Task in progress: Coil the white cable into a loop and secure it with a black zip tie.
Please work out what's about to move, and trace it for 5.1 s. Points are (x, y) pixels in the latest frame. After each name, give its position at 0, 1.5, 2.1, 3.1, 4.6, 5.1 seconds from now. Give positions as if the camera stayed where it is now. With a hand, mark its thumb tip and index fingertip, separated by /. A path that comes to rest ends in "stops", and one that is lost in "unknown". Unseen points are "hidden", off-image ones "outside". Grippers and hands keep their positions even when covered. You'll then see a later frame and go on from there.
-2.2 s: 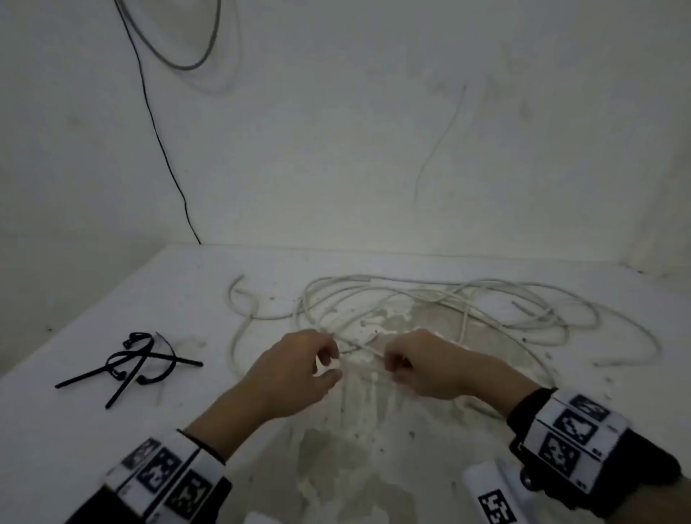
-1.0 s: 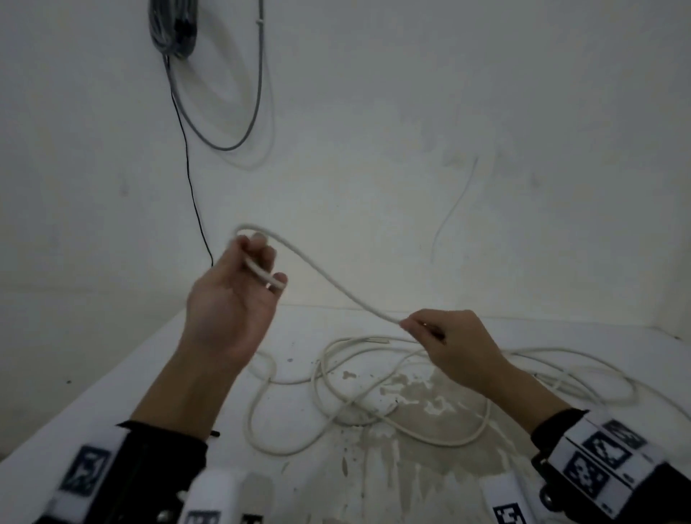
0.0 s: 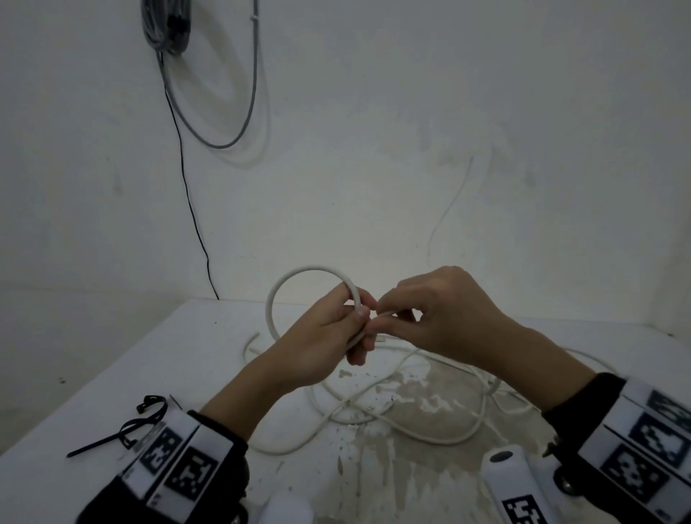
white cable: (313, 268) (364, 264) (337, 268) (274, 258) (357, 251) (365, 249)
left hand: (366, 303)/(376, 317) (327, 244)/(315, 274) (287, 249)/(291, 265) (334, 262)/(340, 279) (314, 244)/(307, 282) (283, 236)/(287, 270)
right hand: (366, 318)/(382, 323) (404, 216)/(424, 230) (367, 302)/(343, 283) (372, 321)/(366, 318) (375, 257)/(373, 284) (390, 286)/(387, 250)

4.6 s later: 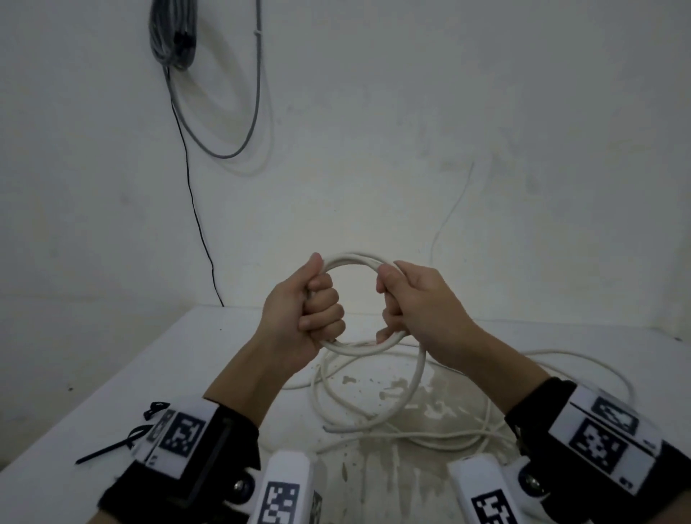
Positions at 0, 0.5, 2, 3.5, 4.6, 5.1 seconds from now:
white cable: (358, 258) (367, 256) (321, 284) (367, 429) (358, 423) (142, 512)
left hand: (317, 252)/(310, 290) (286, 245)/(291, 278) (288, 234)/(326, 263) (353, 264)/(373, 340) (341, 306)/(351, 338) (160, 388)/(150, 414)
right hand: (376, 264)/(375, 291) (391, 293)/(388, 258) (356, 334)/(355, 335) (358, 302)/(382, 341) (361, 302)/(354, 304) (203, 357)/(189, 378)

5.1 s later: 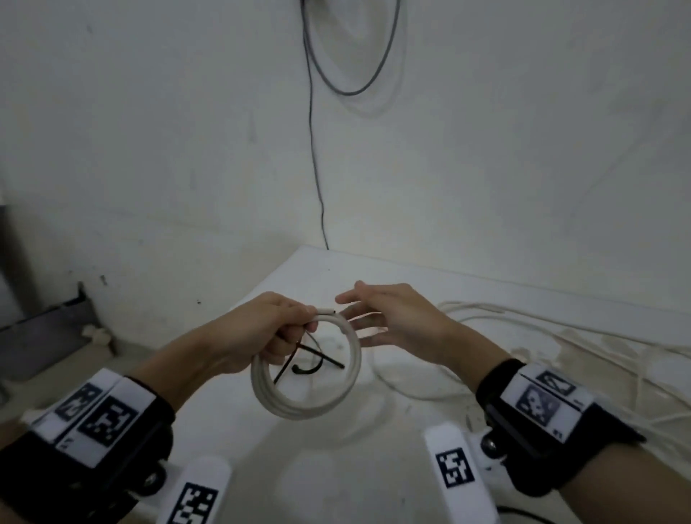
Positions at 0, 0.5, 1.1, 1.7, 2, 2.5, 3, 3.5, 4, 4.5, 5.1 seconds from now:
white cable: (306, 411) (265, 428) (419, 368) (512, 335) (509, 340) (520, 372) (525, 397) (527, 383) (533, 397) (527, 392) (525, 391)
black zip tie: (318, 354) (302, 349) (460, 279) (550, 329) (585, 359) (574, 347) (590, 315) (578, 278) (576, 290) (578, 290) (572, 302)
left hand: (313, 310)/(310, 331) (271, 329)/(270, 349) (387, 289)/(395, 307) (508, 312)/(503, 337) (510, 328)/(486, 339) (516, 322)/(500, 342) (537, 301)/(529, 339) (516, 296)/(522, 332) (529, 298)/(525, 333) (525, 297)/(513, 334) (539, 298)/(518, 334)
right hand: (350, 288)/(335, 306) (315, 361)/(312, 360) (474, 280)/(461, 279) (536, 299)/(524, 290) (523, 309)/(514, 327) (530, 306)/(509, 315) (567, 336)/(517, 314) (552, 317)/(556, 300) (542, 317)/(545, 307) (548, 326)/(546, 315) (540, 331)/(551, 342)

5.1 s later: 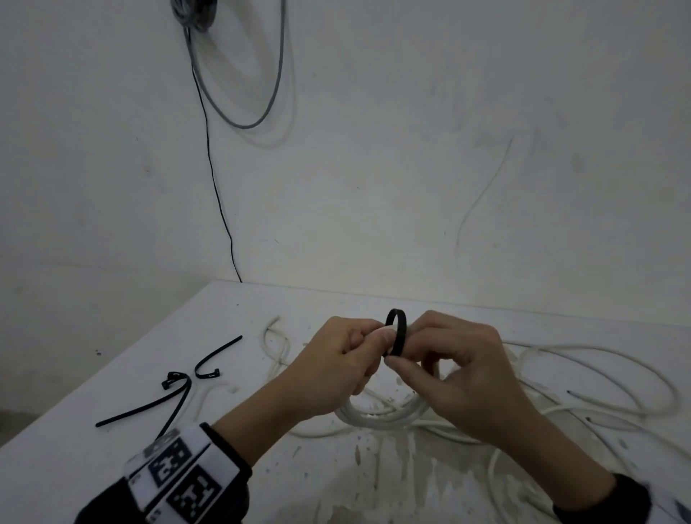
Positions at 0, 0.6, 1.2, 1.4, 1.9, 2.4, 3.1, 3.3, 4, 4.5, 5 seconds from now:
white cable: (381, 419) (416, 356) (407, 373) (410, 368) (420, 375) (402, 363) (397, 374) (405, 352) (412, 330) (415, 336) (413, 342)
black zip tie: (398, 328) (413, 378) (420, 374) (426, 361) (408, 375) (414, 371) (400, 365) (416, 380) (415, 348) (430, 373) (414, 347)
left hand: (389, 324)/(378, 360) (401, 364)/(406, 355) (408, 384)/(425, 338) (414, 372)/(424, 323) (411, 379)/(418, 355) (406, 361)/(415, 349) (388, 359)/(386, 360) (380, 359)/(391, 356) (393, 349)/(392, 346) (400, 356)/(398, 348) (398, 360)/(405, 350)
right hand: (387, 358)/(397, 367) (410, 323)/(396, 339) (411, 322)/(410, 347) (417, 311)/(409, 336) (416, 356)/(402, 348) (415, 344)/(411, 345) (407, 357)/(429, 376) (399, 363)/(416, 383) (414, 357)/(407, 367) (418, 352)/(416, 376) (415, 343)/(425, 376)

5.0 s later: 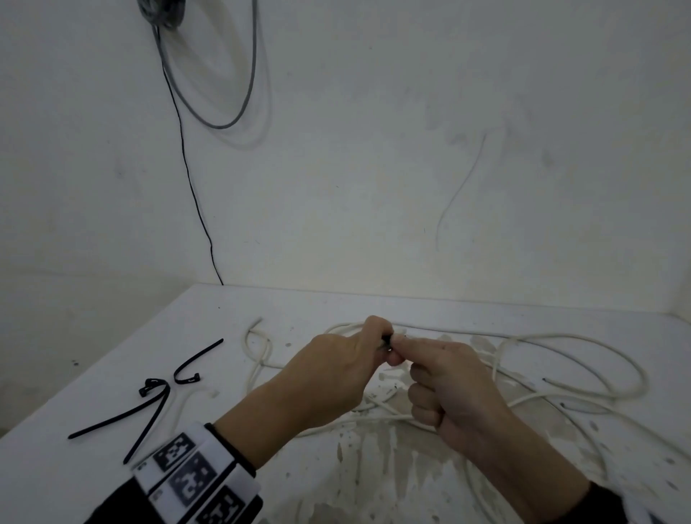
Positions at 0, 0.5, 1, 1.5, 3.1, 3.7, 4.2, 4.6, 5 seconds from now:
white cable: (389, 337) (389, 335) (394, 326) (388, 336) (377, 337) hidden hidden hidden (635, 317)
black zip tie: (389, 342) (392, 344) (399, 337) (393, 337) (316, 296) hidden hidden hidden (633, 312)
left hand: (374, 356)/(381, 346) (366, 359)/(373, 345) (388, 338)/(385, 330) (394, 334)/(397, 329) (304, 284)/(364, 304) unknown
right hand: (390, 338)/(398, 370) (397, 353)/(392, 370) (401, 328)/(400, 356) (396, 336)/(397, 370) (412, 350)/(410, 354) unknown

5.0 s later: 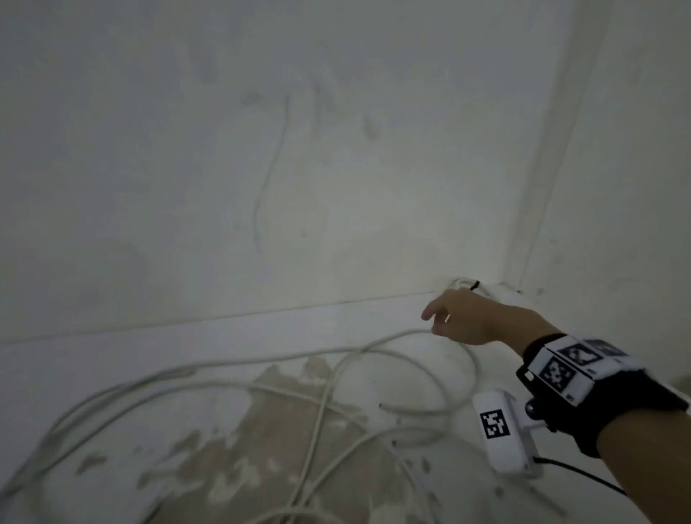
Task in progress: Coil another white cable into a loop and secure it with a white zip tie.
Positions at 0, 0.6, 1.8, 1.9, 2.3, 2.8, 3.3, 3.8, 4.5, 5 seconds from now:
long white cable: (324, 389) (240, 460) (175, 241) (164, 229) (16, 333) (42, 373) (106, 397) (181, 379) (162, 327) (151, 357)

